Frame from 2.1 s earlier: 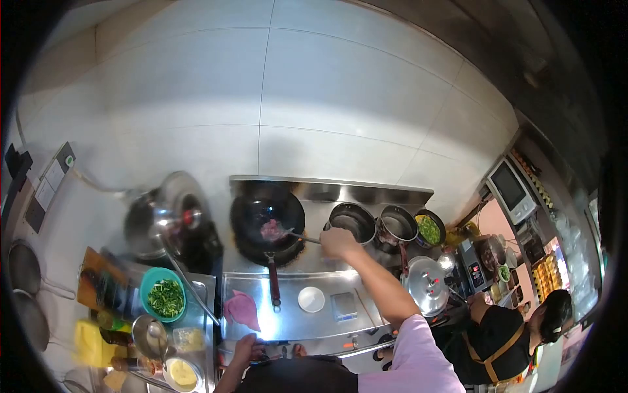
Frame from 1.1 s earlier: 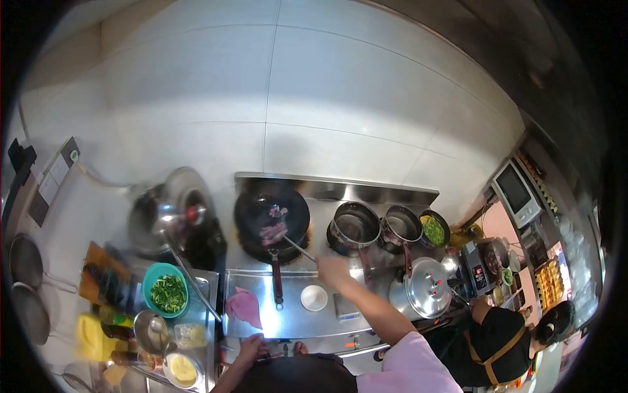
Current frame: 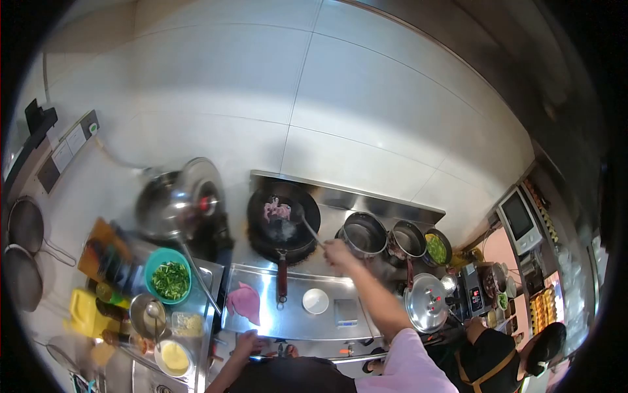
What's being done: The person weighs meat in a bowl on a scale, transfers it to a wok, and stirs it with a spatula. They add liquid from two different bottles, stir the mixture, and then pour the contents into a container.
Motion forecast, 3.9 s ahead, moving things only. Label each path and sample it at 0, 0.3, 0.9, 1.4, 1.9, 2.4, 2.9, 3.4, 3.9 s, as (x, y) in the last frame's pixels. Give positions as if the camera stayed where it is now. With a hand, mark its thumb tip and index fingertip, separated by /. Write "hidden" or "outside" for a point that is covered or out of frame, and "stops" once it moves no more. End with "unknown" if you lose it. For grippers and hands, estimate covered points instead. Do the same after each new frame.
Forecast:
metal wok ladle: (307, 227) (304, 227) (305, 239) (313, 243) (301, 227) (309, 244) (314, 231) (303, 213) (310, 242)
left hand: (256, 333)/(259, 332) (251, 339)/(254, 338) (258, 326)/(262, 325) (274, 291)/(279, 295) (269, 302)/(275, 302) (270, 293)/(273, 294) (259, 319)/(261, 316) (251, 330)/(253, 326) (255, 334)/(256, 331)
right hand: (323, 246)/(320, 248) (325, 239)/(326, 242) (330, 258)/(327, 252) (342, 264)/(335, 257) (316, 256)/(315, 248) (339, 263)/(334, 259) (334, 243)/(334, 245) (316, 226)/(317, 227) (335, 257)/(334, 256)

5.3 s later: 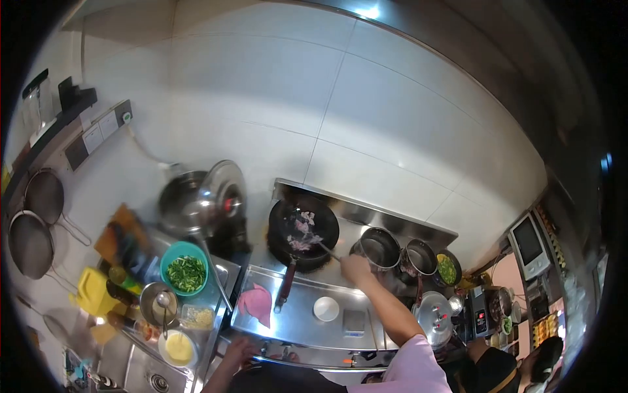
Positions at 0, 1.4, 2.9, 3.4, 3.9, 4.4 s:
metal wok ladle: (328, 251) (339, 249) (318, 252) (311, 238) (314, 237) (332, 251)
small brown sauce bottle: (128, 325) (128, 325) (128, 325) (119, 315) (109, 320) (136, 280)
left hand: (246, 342)/(249, 339) (234, 347)/(237, 344) (140, 340)/(141, 337) (124, 316)/(110, 319) (110, 314)/(98, 318) (153, 282)/(127, 275)
right hand: (346, 270)/(345, 266) (361, 247)/(363, 251) (353, 262)/(352, 257) (325, 263)/(327, 259) (326, 264)/(325, 256) (356, 271)/(350, 266)

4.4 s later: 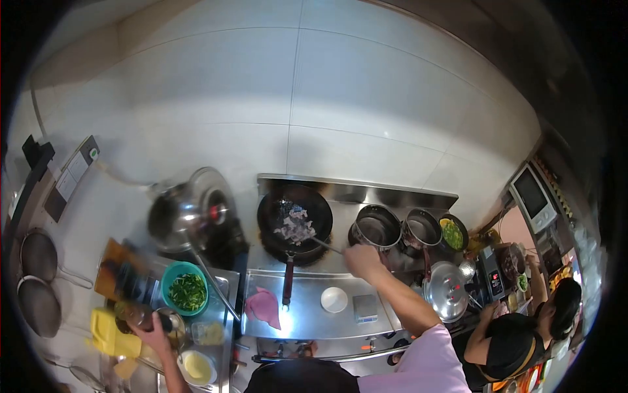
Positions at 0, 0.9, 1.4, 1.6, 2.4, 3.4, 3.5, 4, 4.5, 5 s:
metal wok ladle: (324, 244) (346, 237) (348, 238) (347, 240) (331, 233) (311, 250) (308, 240) (316, 252) (309, 249) (315, 246)
small brown sauce bottle: (135, 315) (256, 240) (257, 237) (262, 236) (169, 304) (135, 349) stops
long steel soup ladle: (209, 276) (209, 276) (209, 276) (209, 276) (209, 276) (209, 276) (209, 276) (207, 276) (190, 251) (155, 249)
left hand: (151, 313)/(127, 312) (277, 248)/(270, 232) (272, 246)/(263, 232) (271, 248)/(258, 232) (184, 310)/(154, 301) (133, 349)/(121, 355) (134, 350)/(119, 355) (230, 308)/(214, 299) (199, 260)/(200, 262) (158, 262)/(157, 265)
right hand: (353, 261)/(347, 256) (366, 272)/(363, 259) (370, 270)/(366, 259) (374, 266)/(368, 259) (359, 226)/(363, 231) (342, 258)/(340, 253) (333, 256)/(332, 252) (342, 271)/(342, 265) (334, 278)/(332, 266) (338, 278)/(339, 268)

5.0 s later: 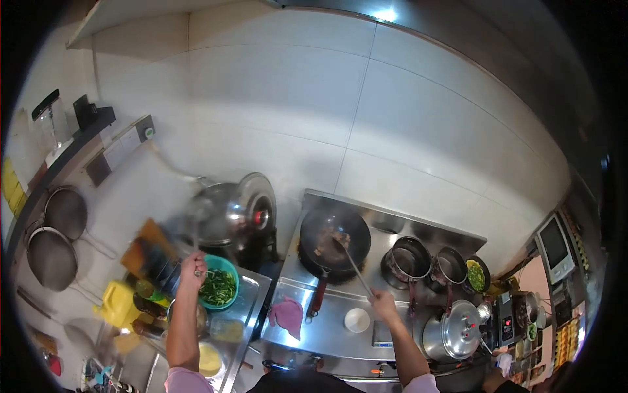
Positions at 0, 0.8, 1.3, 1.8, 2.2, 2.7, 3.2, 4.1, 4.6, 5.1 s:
metal wok ladle: (354, 266) (352, 266) (358, 273) (369, 266) (347, 262) (351, 236) (363, 264) (347, 248) (364, 264) (350, 251)
long steel soup ladle: (196, 239) (285, 250) (318, 262) (305, 253) (235, 225) (209, 247) (237, 257) (245, 272) stops
left hand: (198, 252)/(197, 255) (261, 286)/(274, 284) (309, 302)/(309, 299) (284, 286)/(295, 283) (224, 270)/(240, 261) (213, 267)/(216, 266) (250, 273)/(254, 280) (288, 309)/(282, 301) (319, 299)/(319, 302) (306, 307)/(309, 307)
right hand: (370, 299)/(372, 290) (359, 287)/(359, 291) (361, 293)/(361, 296) (379, 292)/(379, 288) (363, 277)/(360, 275) (362, 255)/(360, 250) (375, 284)/(374, 279) (359, 272)/(359, 269) (387, 272)/(382, 268) (364, 267)/(365, 264)

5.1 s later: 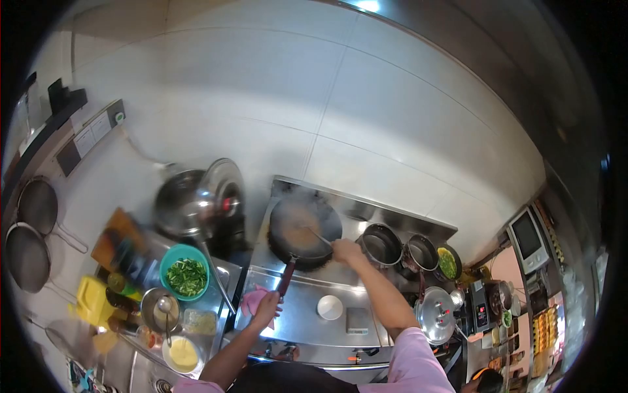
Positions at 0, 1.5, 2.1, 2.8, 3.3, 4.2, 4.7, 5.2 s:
metal wok ladle: (320, 237) (327, 260) (334, 248) (331, 245) (325, 252) stops
dark sauce bottle with yellow cap: (122, 302) (200, 274) (285, 211) (294, 186) (223, 240) (123, 305) stops
green bottle with yellow label: (124, 287) (124, 287) (124, 287) (124, 287) (124, 287) (124, 287) (117, 287) (201, 268)
left hand: (277, 295)/(280, 295) (196, 271)/(194, 263) (308, 204)/(302, 198) (311, 179)/(303, 172) (219, 231)/(213, 223) (140, 301)/(123, 306) (128, 289)/(112, 291) (185, 261)/(197, 254)
right hand: (335, 254)/(336, 250) (250, 267)/(242, 279) (337, 270)/(344, 259) (340, 275)/(340, 266) (274, 240)/(262, 246) (273, 302)/(273, 294) (265, 307)/(265, 297) (238, 279)/(246, 261)

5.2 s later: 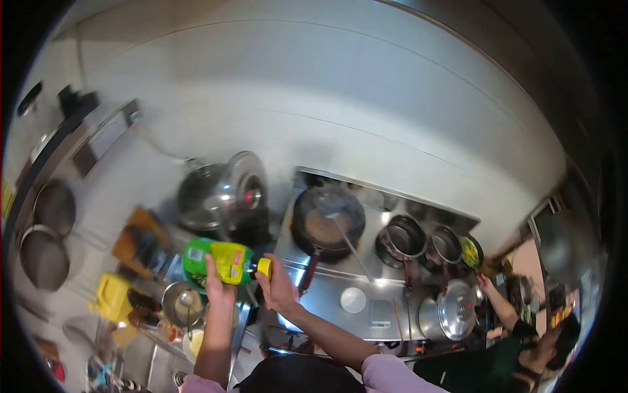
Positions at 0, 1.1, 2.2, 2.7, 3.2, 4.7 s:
metal wok ladle: (350, 246) (368, 229) (340, 244) (335, 239) (354, 231) (278, 321)
green bottle with yellow label: (224, 262) (344, 162) (158, 243) (150, 271) stops
left hand: (207, 255)/(219, 248) (350, 166)/(343, 157) (174, 248)/(159, 243) (163, 276)/(154, 273) (207, 310)/(207, 306) (233, 330)/(231, 331)
right hand: (261, 272)/(269, 254) (375, 256)/(374, 246) (294, 277)/(289, 269) (359, 264)/(368, 253) (366, 269)/(368, 263) (322, 322)/(315, 323)

